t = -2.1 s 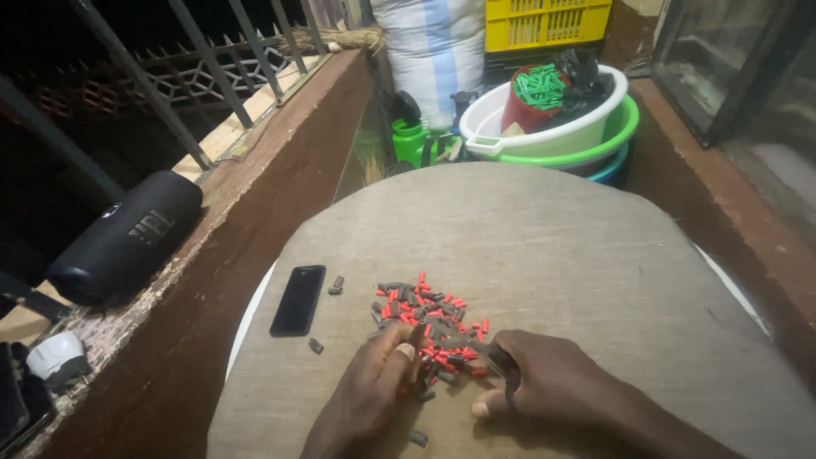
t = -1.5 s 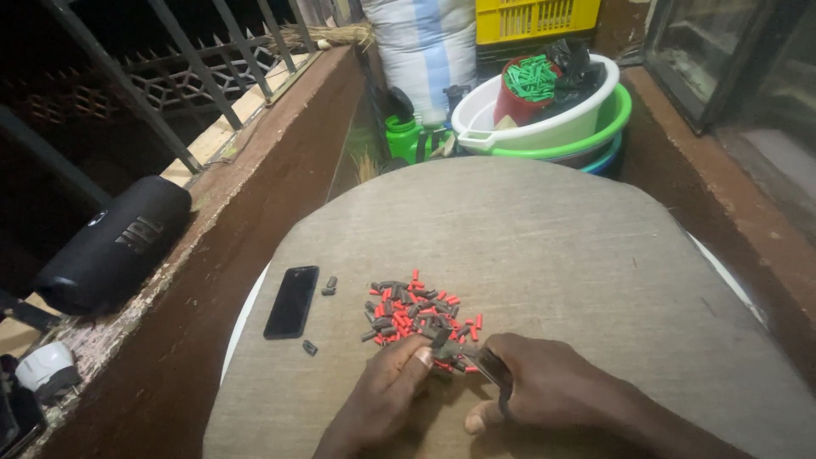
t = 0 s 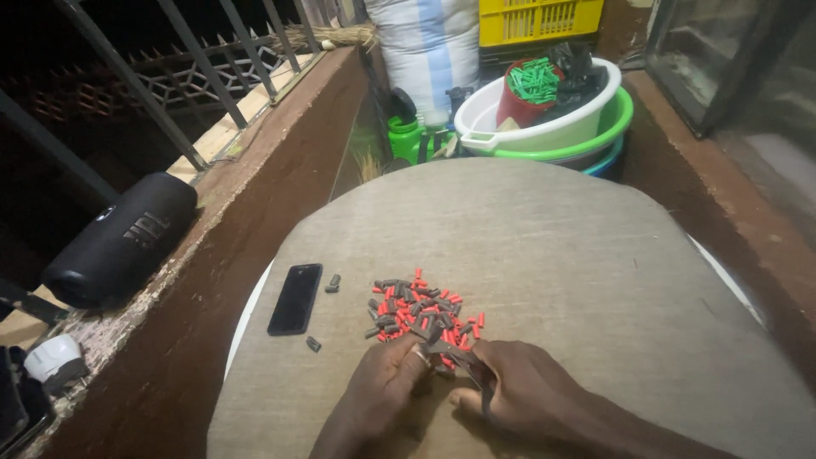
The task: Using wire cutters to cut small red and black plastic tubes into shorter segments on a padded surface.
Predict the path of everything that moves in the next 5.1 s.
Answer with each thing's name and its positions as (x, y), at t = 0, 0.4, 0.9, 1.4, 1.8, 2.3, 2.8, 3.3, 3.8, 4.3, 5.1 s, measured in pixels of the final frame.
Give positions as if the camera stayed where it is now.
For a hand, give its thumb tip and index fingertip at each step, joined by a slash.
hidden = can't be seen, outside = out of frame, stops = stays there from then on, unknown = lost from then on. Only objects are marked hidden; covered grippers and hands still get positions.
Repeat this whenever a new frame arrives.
metal scissors with black handles: (464, 361) (466, 361) (467, 366) (466, 371) (470, 374) (469, 371) (479, 350) (479, 360) (469, 360) stops
small bunch of black tube pieces: (432, 338) (434, 341) (435, 345) (431, 350) (433, 356) (419, 361) (420, 335) (439, 337) (430, 332) (437, 339) (437, 350)
left hand: (427, 345)/(426, 381) (449, 377)/(446, 394) (465, 365)/(462, 392) (423, 364)/(422, 398) (426, 369)/(431, 402) (443, 372)/(421, 405) (417, 347)/(434, 349) (433, 350)/(447, 365) (420, 341)/(432, 369) (429, 349)/(433, 377) (431, 354)/(428, 389)
right hand: (460, 396)/(495, 390) (454, 426)/(483, 389) (470, 396)/(491, 393) (471, 409)/(488, 399) (476, 421)/(502, 402) (483, 408)/(506, 403) (474, 414)/(488, 379) (463, 428)/(501, 383) (452, 407)/(489, 397) (450, 422)/(491, 385) (452, 436)/(486, 390)

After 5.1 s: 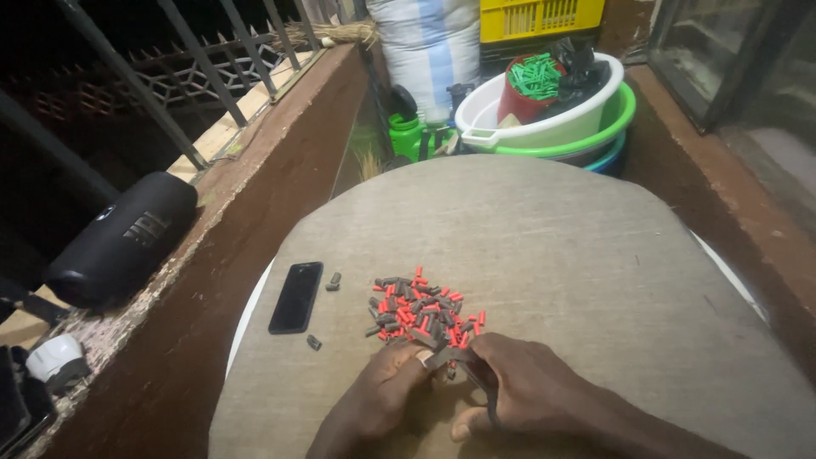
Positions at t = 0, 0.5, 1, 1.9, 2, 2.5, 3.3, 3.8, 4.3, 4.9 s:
metal scissors with black handles: (468, 361) (461, 365) (481, 331) (481, 353) (480, 355) (468, 356) (468, 361) (470, 365) (470, 364) (472, 357)
small bunch of black tube pieces: (439, 347) (421, 357) (420, 315) (443, 334) (443, 336) (428, 332) (430, 342) (436, 347) (436, 345) (416, 351)
left hand: (432, 351)/(429, 386) (426, 359)/(438, 393) (413, 334)/(431, 311) (436, 344)/(435, 369) (435, 346)/(437, 369) (422, 343)/(424, 371) (427, 349)/(421, 383) (433, 359)/(441, 387) (437, 355)/(433, 394) (409, 359)/(444, 364)
right hand: (454, 432)/(487, 386) (456, 408)/(483, 405) (471, 387)/(494, 370) (466, 424)/(504, 381) (464, 428)/(502, 380) (452, 403)/(493, 383) (453, 410)/(492, 395) (455, 437)/(484, 390) (463, 408)/(496, 391) (482, 411)/(492, 393)

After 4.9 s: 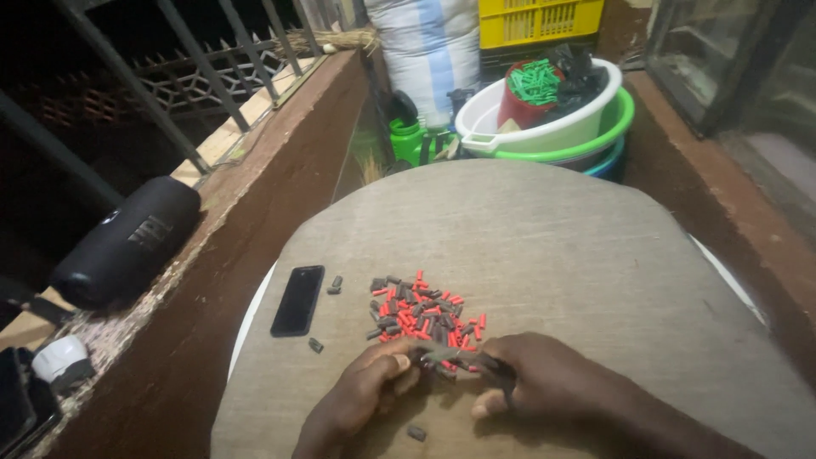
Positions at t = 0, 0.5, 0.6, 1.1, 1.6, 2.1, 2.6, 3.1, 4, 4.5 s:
metal scissors with black handles: (472, 361) (482, 348) (483, 350) (483, 356) (480, 360) (475, 359) (475, 361) (469, 361) (470, 363) (469, 373)
small bunch of black tube pieces: (416, 354) (411, 328) (420, 333) (441, 344) (443, 347) (435, 344) (435, 352) (432, 350) (433, 354) (420, 375)
left hand: (408, 363)/(444, 368) (412, 336)/(428, 337) (422, 343)/(436, 347) (438, 351)/(448, 371) (441, 357)/(440, 379) (437, 354)/(439, 375) (431, 362)/(451, 380) (445, 365)/(440, 393) (431, 371)/(419, 397) (437, 382)/(438, 413)
right hand: (481, 415)/(491, 397) (473, 413)/(495, 381) (473, 414)/(490, 379) (471, 419)/(491, 377) (466, 434)/(499, 380) (461, 419)/(497, 383) (470, 420)/(500, 384) (459, 410)/(496, 386) (462, 409)/(492, 387) (484, 409)/(500, 394)

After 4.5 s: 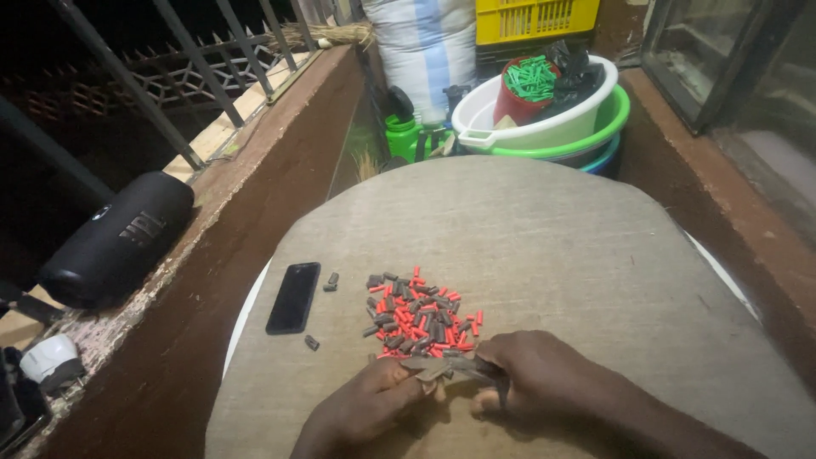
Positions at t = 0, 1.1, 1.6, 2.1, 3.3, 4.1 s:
metal scissors with black handles: (465, 368) (448, 365) (487, 309) (490, 300) (443, 315) (490, 272)
pile of red and black tube segments: (421, 315) (421, 315) (421, 315) (421, 315) (431, 299) (421, 310)
left hand: (433, 377)/(435, 408) (415, 404)/(396, 399) (336, 352)/(330, 345) (359, 282)/(351, 266) (451, 326)/(448, 333) (398, 360)/(384, 381)
right hand: (480, 405)/(496, 390) (466, 399)/(476, 377) (475, 339)/(501, 350) (486, 338)/(508, 344) (452, 347)/(465, 336) (474, 310)/(485, 298)

